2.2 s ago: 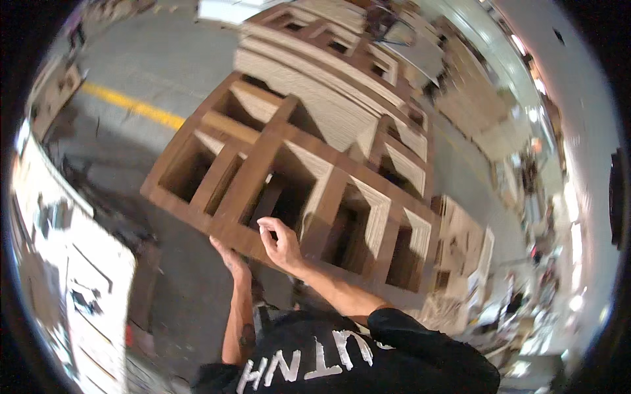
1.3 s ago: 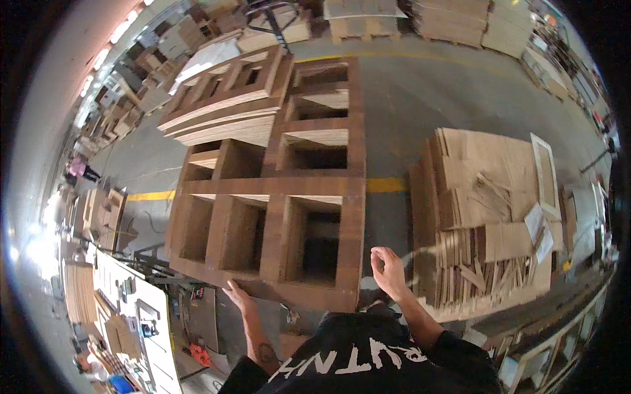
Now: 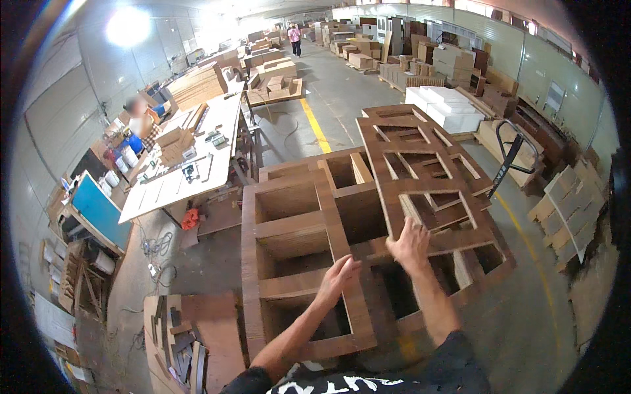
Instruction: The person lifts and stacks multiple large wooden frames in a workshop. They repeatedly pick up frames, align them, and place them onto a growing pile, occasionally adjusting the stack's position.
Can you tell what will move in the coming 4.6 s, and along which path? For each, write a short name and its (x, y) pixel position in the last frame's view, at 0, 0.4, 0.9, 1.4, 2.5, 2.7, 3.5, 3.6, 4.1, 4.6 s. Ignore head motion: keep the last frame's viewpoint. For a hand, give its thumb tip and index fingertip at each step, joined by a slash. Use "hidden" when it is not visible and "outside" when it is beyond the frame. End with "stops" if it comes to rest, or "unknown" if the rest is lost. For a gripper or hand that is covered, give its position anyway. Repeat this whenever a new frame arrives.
brown wooden frame with three openings: (414, 165) (392, 200) (353, 214) (289, 247) (296, 252) (297, 249) (292, 252) stops
left hand: (347, 259)/(352, 256) (365, 260)/(366, 245) (305, 292)/(310, 266) (235, 316)/(243, 295) (270, 328)/(242, 314) (270, 327)/(242, 313) (266, 338)/(235, 319) (266, 337)/(235, 317) (253, 339)/(239, 337) (281, 356)/(260, 332)
right hand: (394, 237)/(410, 219) (421, 267)/(432, 255) (423, 267)/(425, 269) (349, 284)/(359, 279) (351, 305)/(374, 286) (353, 302)/(369, 290) (352, 313)/(374, 305) (352, 312)/(374, 304) (358, 327)/(378, 321) (347, 348)/(363, 316)

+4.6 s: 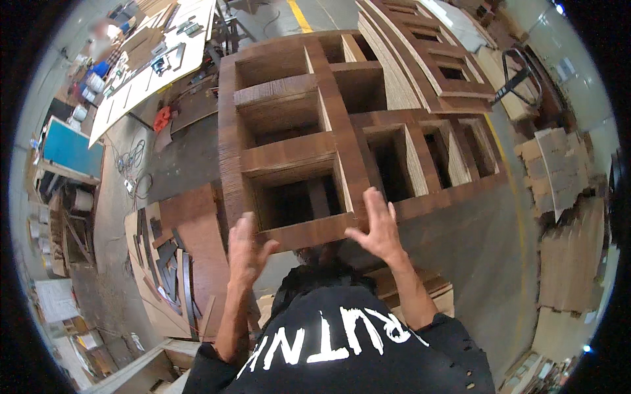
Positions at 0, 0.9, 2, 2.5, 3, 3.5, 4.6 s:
left hand: (273, 242)/(248, 211) (292, 247)/(281, 208) (425, 154)/(412, 148) (420, 96)/(419, 105) (427, 93)/(423, 106) (454, 104)/(440, 113) (454, 96)/(427, 100)
right hand: (347, 230)/(367, 192) (364, 208)/(359, 176) (463, 101)/(450, 82) (451, 111)/(448, 87) (478, 92)/(483, 94) (488, 89)/(484, 94) (486, 84)/(481, 90)

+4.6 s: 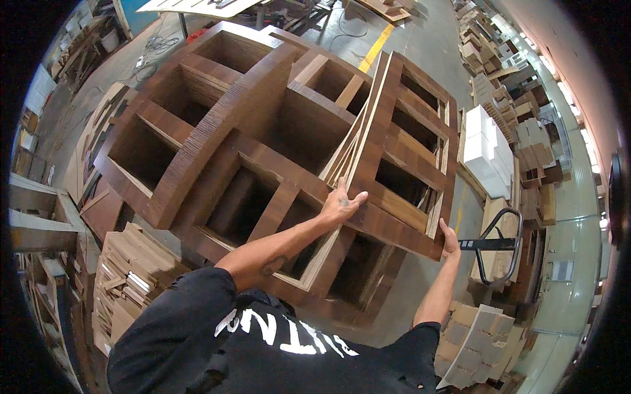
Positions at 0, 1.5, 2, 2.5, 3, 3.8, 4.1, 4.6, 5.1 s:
bundle of brown wooden frames: (414, 136) (321, 172) (345, 173) (343, 165) (350, 155) (346, 168) (344, 185) (236, 162) (93, 82)
left hand: (367, 195)/(340, 177) (223, 229)/(247, 219) (200, 252)/(218, 239) (192, 255)/(215, 247) (214, 251)/(221, 247) (225, 217)/(236, 222) (217, 229)/(218, 233) (114, 192)/(125, 179) (72, 97)/(86, 85)
right hand: (442, 218)/(433, 221) (311, 268)/(313, 270) (301, 312)/(299, 316) (420, 109)/(426, 118) (415, 111)/(418, 126) (428, 114)/(429, 121) (440, 134)/(439, 143) (477, 180)/(459, 175) (387, 259)/(410, 226)

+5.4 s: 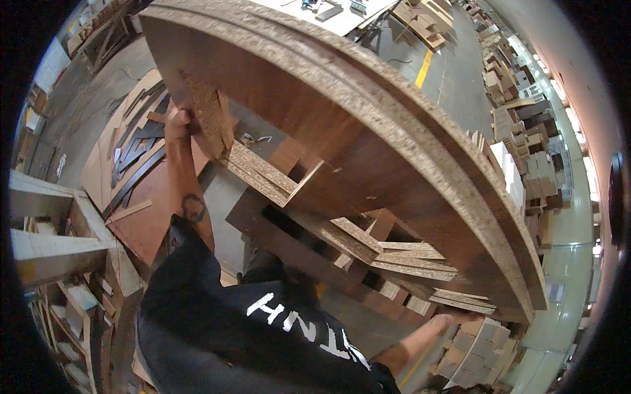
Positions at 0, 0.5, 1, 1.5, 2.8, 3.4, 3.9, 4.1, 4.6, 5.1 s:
bundle of brown wooden frames: (360, 172) (340, 185) (378, 200) (397, 226) (370, 202) (373, 202) (365, 191) (365, 189) (356, 182) (358, 182)
left hand: (186, 105)/(198, 84) (187, 105)/(199, 85) (175, 77)/(185, 68) (156, 68)/(169, 59) (156, 69)/(174, 61) (154, 61)/(175, 58) (145, 65)/(175, 56) (149, 68)/(180, 56) (159, 66)/(189, 55) (159, 78)/(185, 64)
right hand: (483, 320)/(487, 305) (462, 328)/(470, 312) (477, 324)/(480, 306) (476, 318)/(479, 304) (483, 322)/(482, 308) (481, 319)/(480, 304) (473, 322)/(476, 302) (474, 321)/(475, 300) (477, 322)/(479, 298) (472, 323)/(472, 302)

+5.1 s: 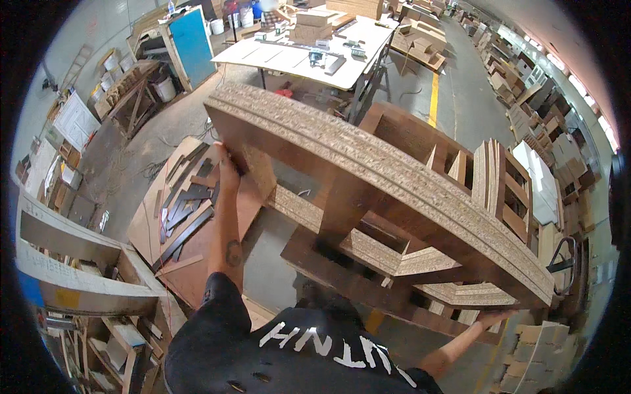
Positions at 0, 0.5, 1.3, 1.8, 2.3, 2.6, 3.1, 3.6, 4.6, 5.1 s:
bundle of brown wooden frames: (385, 207) (380, 209) (258, 155) (321, 179) (365, 211) (381, 197) (385, 191) (362, 227) (386, 186) (382, 188)
left hand: (211, 144)/(228, 132) (208, 146)/(222, 133) (192, 90)/(210, 93) (314, 64)/(319, 81) (407, 105)/(391, 112) (427, 119)/(416, 123) (434, 125)/(424, 129) (411, 115)/(406, 120) (415, 113)/(413, 122) (432, 237)/(436, 246)
right hand: (517, 316)/(515, 298) (511, 321)/(512, 303) (413, 386)/(433, 368) (348, 392)/(354, 389) unknown

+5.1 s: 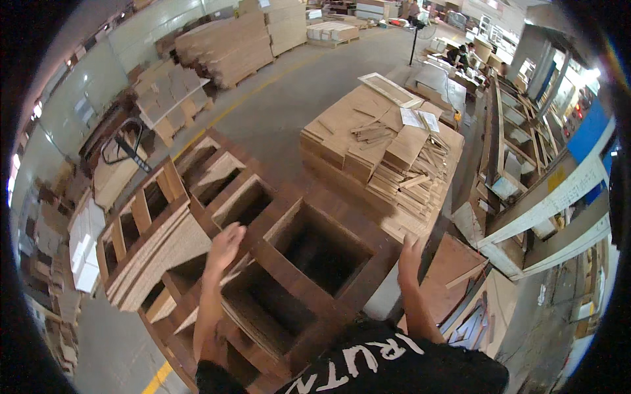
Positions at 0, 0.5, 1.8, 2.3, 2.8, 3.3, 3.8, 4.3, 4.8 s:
bundle of brown wooden frames: (271, 305) (261, 310) (271, 314) (257, 310) (264, 311) (265, 299) (262, 309) (264, 299) (264, 301)
left hand: (242, 229)/(237, 225) (278, 190)/(258, 200) (282, 188)/(269, 198) (204, 333)/(194, 331) outside/(244, 392) outside/(247, 388) outside (191, 361)/(204, 362) (187, 357)/(192, 356)
right hand: (405, 236)/(417, 239) (381, 255)/(375, 253) (376, 254)/(364, 258) (371, 307)/(365, 311) (160, 309)/(165, 292) (163, 314)/(178, 301) (169, 281)/(171, 262) (242, 323)/(250, 320) (235, 320)/(251, 322)

